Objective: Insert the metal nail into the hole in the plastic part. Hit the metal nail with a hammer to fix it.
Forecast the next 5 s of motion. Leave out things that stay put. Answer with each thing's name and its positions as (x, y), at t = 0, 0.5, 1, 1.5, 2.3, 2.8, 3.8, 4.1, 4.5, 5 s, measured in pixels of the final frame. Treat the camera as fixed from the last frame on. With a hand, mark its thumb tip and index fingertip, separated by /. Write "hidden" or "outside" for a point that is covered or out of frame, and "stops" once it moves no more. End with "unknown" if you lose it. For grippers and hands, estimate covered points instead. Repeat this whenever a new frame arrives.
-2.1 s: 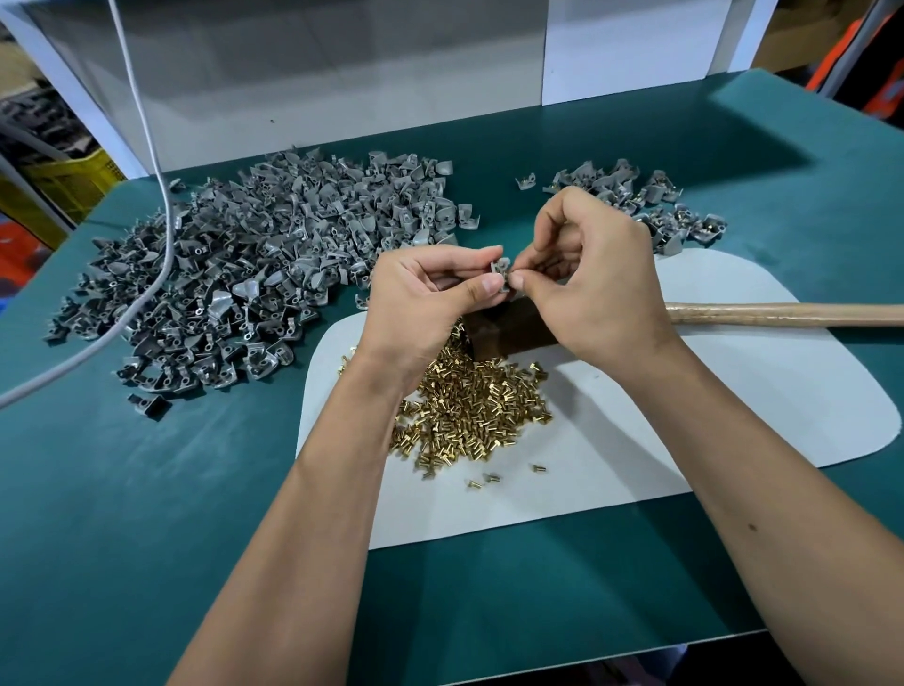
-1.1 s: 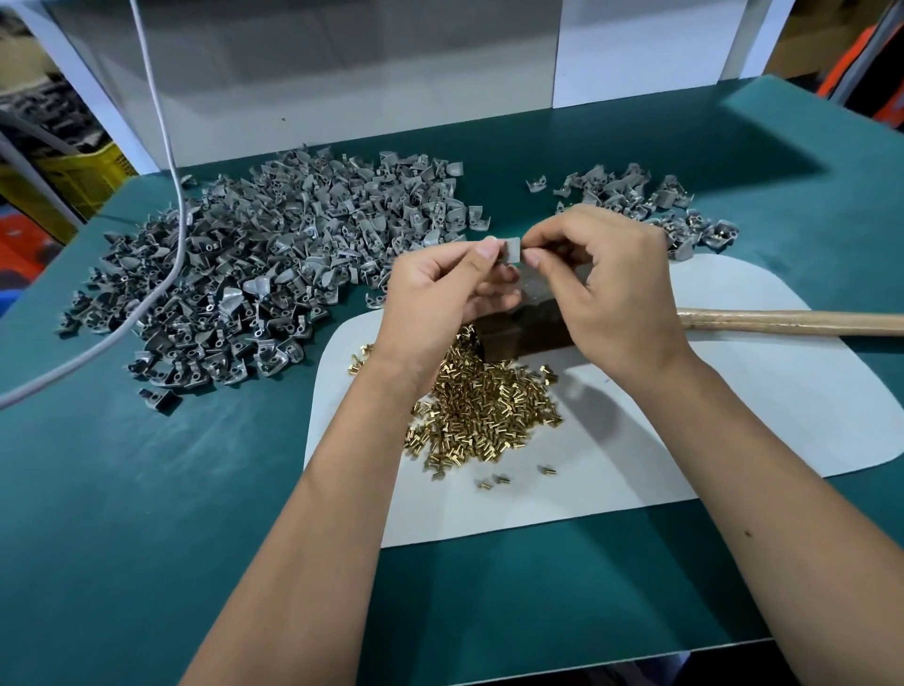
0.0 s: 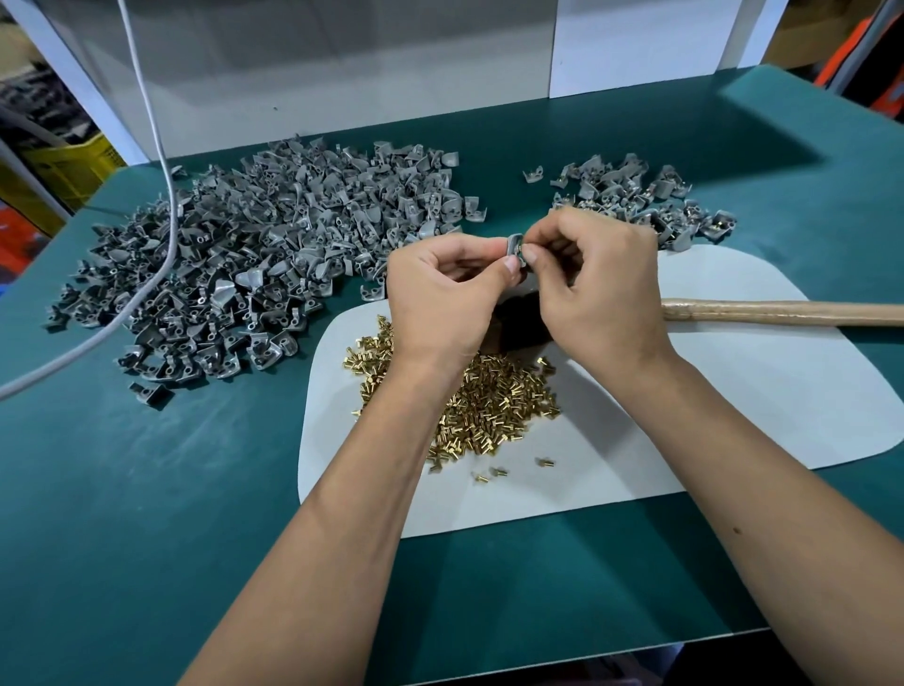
wooden-handled hammer: (749, 311) (749, 311) (749, 311) (749, 311) (749, 311) (647, 248) (556, 222) (556, 219) (564, 212) (557, 223)
gray plastic clip: (516, 250) (508, 246) (512, 241) (508, 252) (524, 278) (534, 279) (524, 283) (523, 279) (534, 277) (526, 283)
small brass nail: hidden (516, 244) (517, 245) (514, 259) (524, 276) (534, 276) hidden hidden (534, 275) (533, 276)
left hand: (515, 269)/(511, 249) (506, 266)/(504, 250) (510, 269)/(503, 232) (508, 278)/(499, 239) (512, 285)/(514, 276) (526, 288)/(523, 277) stops
right hand: (532, 246)/(526, 248) (530, 238)/(525, 232) (534, 237)/(534, 242) (527, 253)/(527, 257) (609, 260)/(619, 259) (664, 260)/(668, 267) (554, 234)/(574, 254) (556, 235)/(572, 257) (571, 209)/(590, 231) (553, 239)/(571, 258)

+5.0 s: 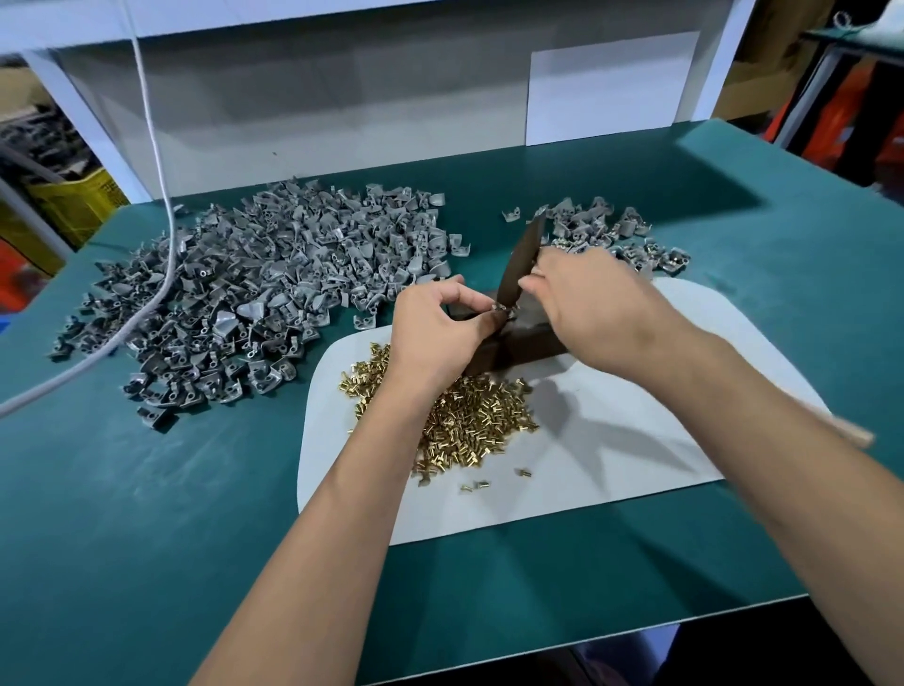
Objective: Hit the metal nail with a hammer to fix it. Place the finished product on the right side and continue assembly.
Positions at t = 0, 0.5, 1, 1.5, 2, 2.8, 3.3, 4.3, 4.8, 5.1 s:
wooden-handled hammer: (524, 262) (548, 199) (595, 295) (630, 350) (685, 351) stops
gray plastic clip: (364, 320) (364, 320) (364, 320) (364, 320) (364, 320) (361, 304) (358, 295) (428, 283) (469, 276) (472, 280)
left hand: (499, 317)/(499, 309) (499, 316)/(499, 308) (493, 308)/(499, 306) (499, 308)/(503, 308) (492, 290)/(499, 300) (380, 321)/(392, 309) (360, 309)/(367, 287) (455, 286)/(454, 272) (465, 299)/(463, 275) (469, 301)/(466, 282)
right hand: (524, 273)/(541, 290) (547, 225)/(559, 246) (595, 326)/(605, 318) (614, 348)/(620, 334) (502, 306)/(514, 303) (497, 272)/(507, 258) (412, 391)/(412, 371) (456, 296)/(457, 284) (486, 276)/(479, 264) (484, 280)/(494, 266)

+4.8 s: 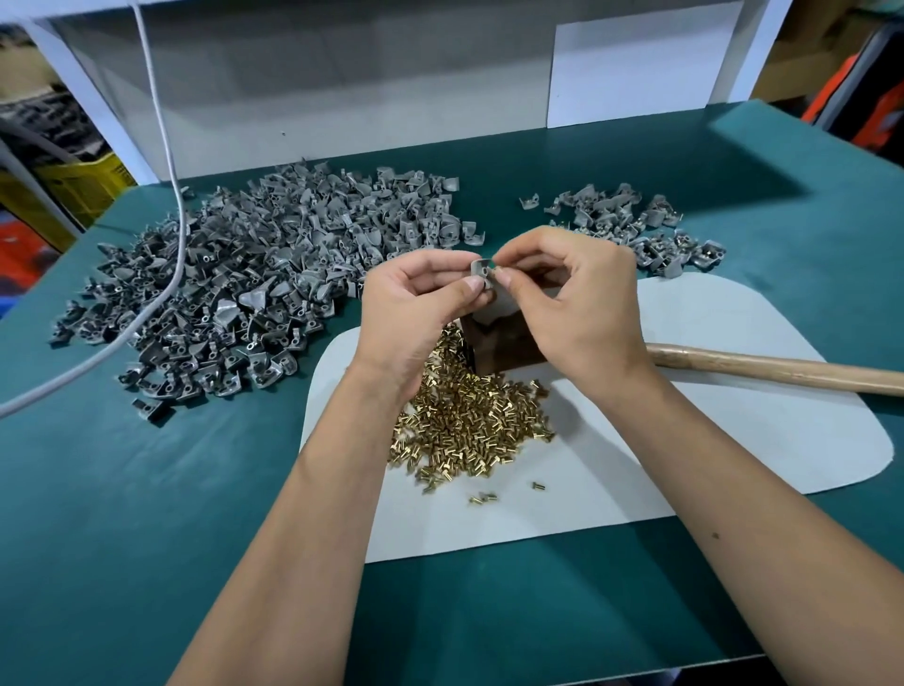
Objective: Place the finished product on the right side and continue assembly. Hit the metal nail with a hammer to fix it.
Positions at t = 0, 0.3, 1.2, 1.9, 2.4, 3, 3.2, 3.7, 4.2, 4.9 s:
wooden-handled hammer: (749, 365) (749, 365) (749, 365) (749, 365) (749, 365) (749, 365) (749, 365) (652, 357) (607, 224) (553, 254)
gray plastic clip: (482, 270) (485, 275) (494, 275) (481, 268) (486, 263) (489, 278) (505, 290) (531, 307) (531, 307) (520, 307)
small brass nail: (492, 269) (493, 278) hidden (491, 266) (494, 269) (497, 282) (511, 286) (529, 304) stops
left hand: (477, 294)/(475, 269) (482, 297)/(479, 276) (497, 292)/(493, 275) (483, 285)/(485, 265) (492, 293)/(482, 258) (499, 305)/(492, 265) (508, 301)/(509, 281) (517, 310)/(516, 299) (517, 311)/(520, 308) (514, 312)/(517, 306)
right hand: (501, 270)/(493, 257) (499, 275)/(510, 259) (516, 280)/(521, 280) (500, 261)/(499, 257) (509, 260)/(509, 261) (510, 275)/(506, 275) (522, 281)/(515, 279) (638, 375)/(645, 358) (590, 252)/(615, 281) (542, 267)/(565, 292)

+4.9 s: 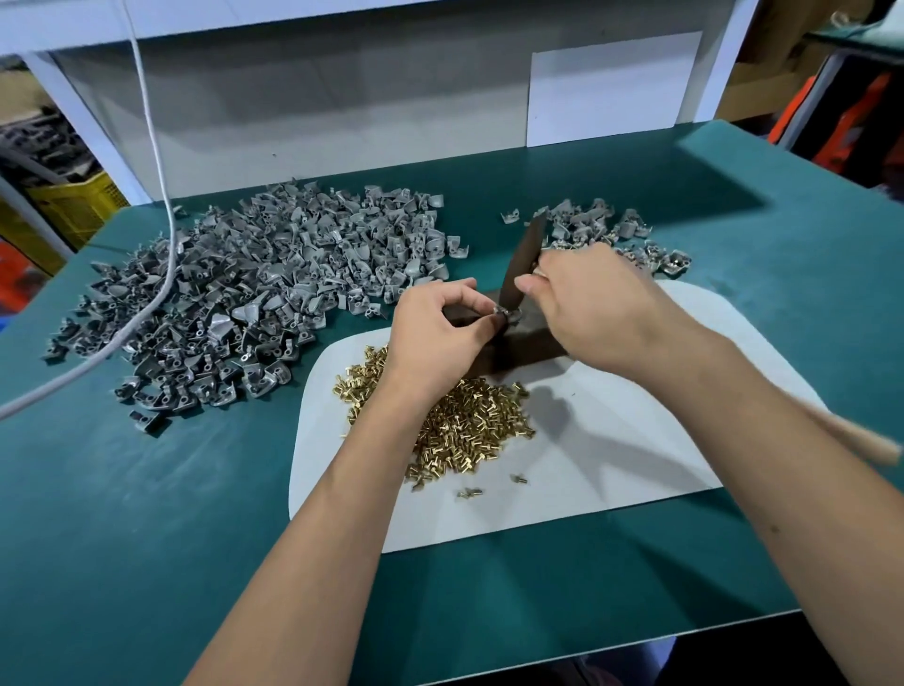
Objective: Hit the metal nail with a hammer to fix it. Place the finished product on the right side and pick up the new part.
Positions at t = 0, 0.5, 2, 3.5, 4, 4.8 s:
wooden-handled hammer: (525, 262) (550, 204) (538, 259) (699, 367) stops
gray plastic clip: (501, 313) (509, 310) (508, 314) (520, 269) hidden hidden
left hand: (497, 319)/(499, 313) (498, 314)/(498, 310) (493, 320)/(493, 314) (451, 274)/(456, 290) (380, 319)/(388, 306) (365, 283)/(371, 286)
right hand: (521, 275)/(543, 298) (539, 228)/(568, 259) (526, 276)/(570, 296) (517, 277)/(517, 263) (598, 245)/(584, 206) (394, 400)/(397, 401)

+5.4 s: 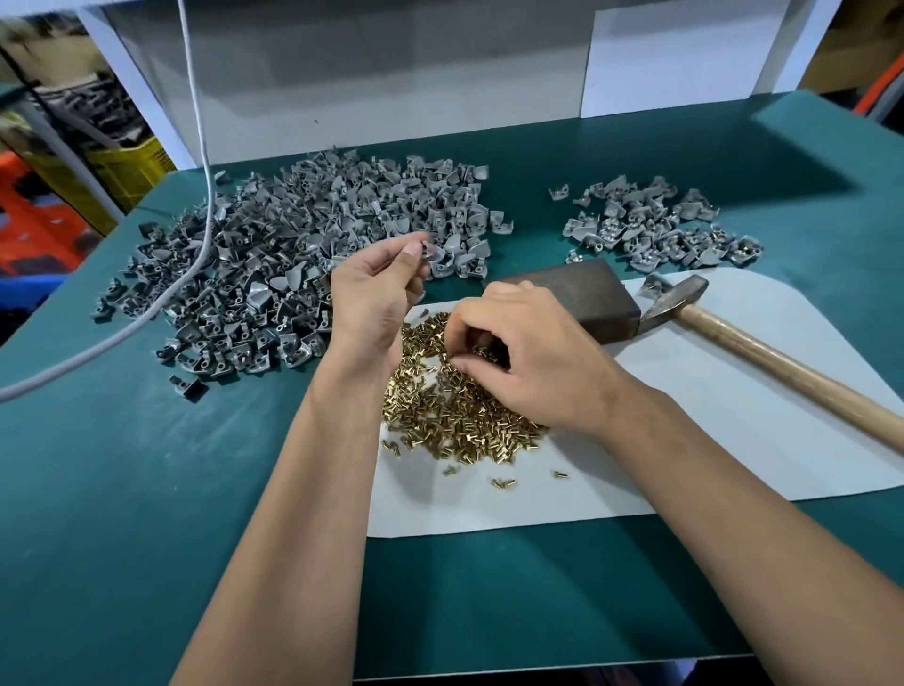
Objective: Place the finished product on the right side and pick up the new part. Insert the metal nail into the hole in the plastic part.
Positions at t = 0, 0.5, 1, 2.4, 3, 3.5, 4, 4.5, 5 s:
gray plastic clip: (427, 252) (465, 258) (496, 263) (532, 263) (549, 256) (536, 260) (535, 266) (532, 257) (533, 256)
small brass nail: hidden hidden (525, 273) (538, 264) hidden hidden (541, 267) stops
left hand: (415, 257)/(427, 244) (461, 259)/(464, 253) (492, 257)/(486, 246) (528, 281)/(528, 256) (546, 288)/(542, 251) (537, 289)/(528, 244) (535, 291)/(527, 250) (514, 246)/(532, 267) (533, 283)/(528, 244)
right hand: (450, 359)/(456, 353) (491, 293)/(492, 288) (537, 271)/(527, 253) (548, 260)/(535, 259) (567, 250)/(559, 254) (554, 253)/(546, 253) (555, 263)/(551, 272) (553, 253)/(548, 252) (550, 260)/(550, 266)

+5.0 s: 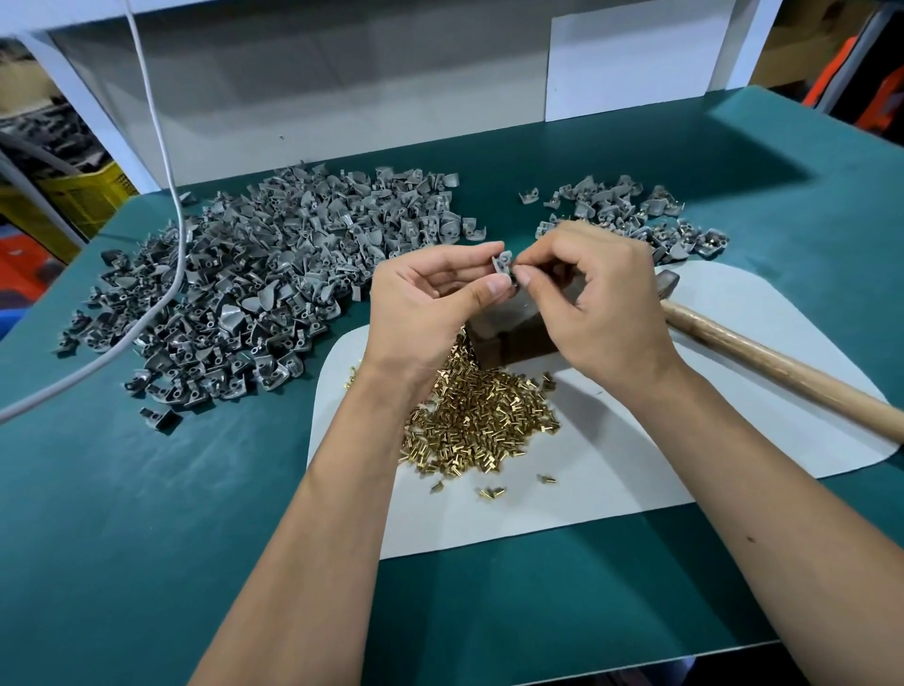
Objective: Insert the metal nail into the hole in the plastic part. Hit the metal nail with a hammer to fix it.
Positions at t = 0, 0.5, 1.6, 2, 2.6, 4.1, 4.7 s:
wooden-handled hammer: (761, 359) (761, 359) (675, 249) (565, 220) (546, 248) (534, 251) (706, 294)
gray plastic clip: (503, 265) (508, 272) (524, 305) (526, 303) (521, 309) (517, 306) (527, 312)
small brass nail: (510, 269) (512, 276) (524, 302) (526, 300) hidden hidden (527, 311)
left hand: (505, 290)/(497, 253) (505, 299)/(498, 254) (514, 310)/(512, 303) (515, 313)/(517, 305) (514, 315)/(514, 306) (509, 314)/(509, 305) (517, 325)/(516, 314)
right hand: (521, 267)/(520, 273) (528, 273)/(525, 280) (675, 261)/(696, 286) (558, 235)/(570, 268) (541, 259)/(568, 280) (531, 253)/(546, 274) (716, 307)/(731, 310)

